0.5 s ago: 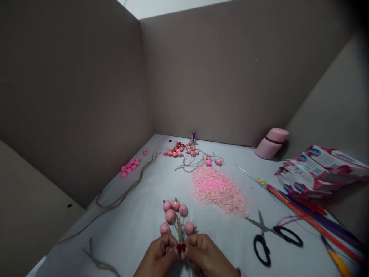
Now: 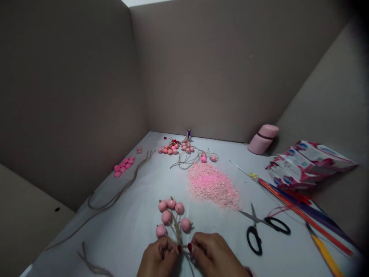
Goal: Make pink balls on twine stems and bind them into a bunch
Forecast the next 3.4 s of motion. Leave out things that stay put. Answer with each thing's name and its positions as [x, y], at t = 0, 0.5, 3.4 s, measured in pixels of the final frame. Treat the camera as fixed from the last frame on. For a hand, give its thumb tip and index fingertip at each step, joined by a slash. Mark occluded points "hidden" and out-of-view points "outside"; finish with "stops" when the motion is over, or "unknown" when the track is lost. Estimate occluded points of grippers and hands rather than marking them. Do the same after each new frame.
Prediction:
left hand: [181, 245]/[175, 257] [185, 248]/[175, 266] [176, 239]/[173, 254]
right hand: [190, 248]/[190, 264] [203, 258]/[195, 263] [171, 215]/[167, 220]

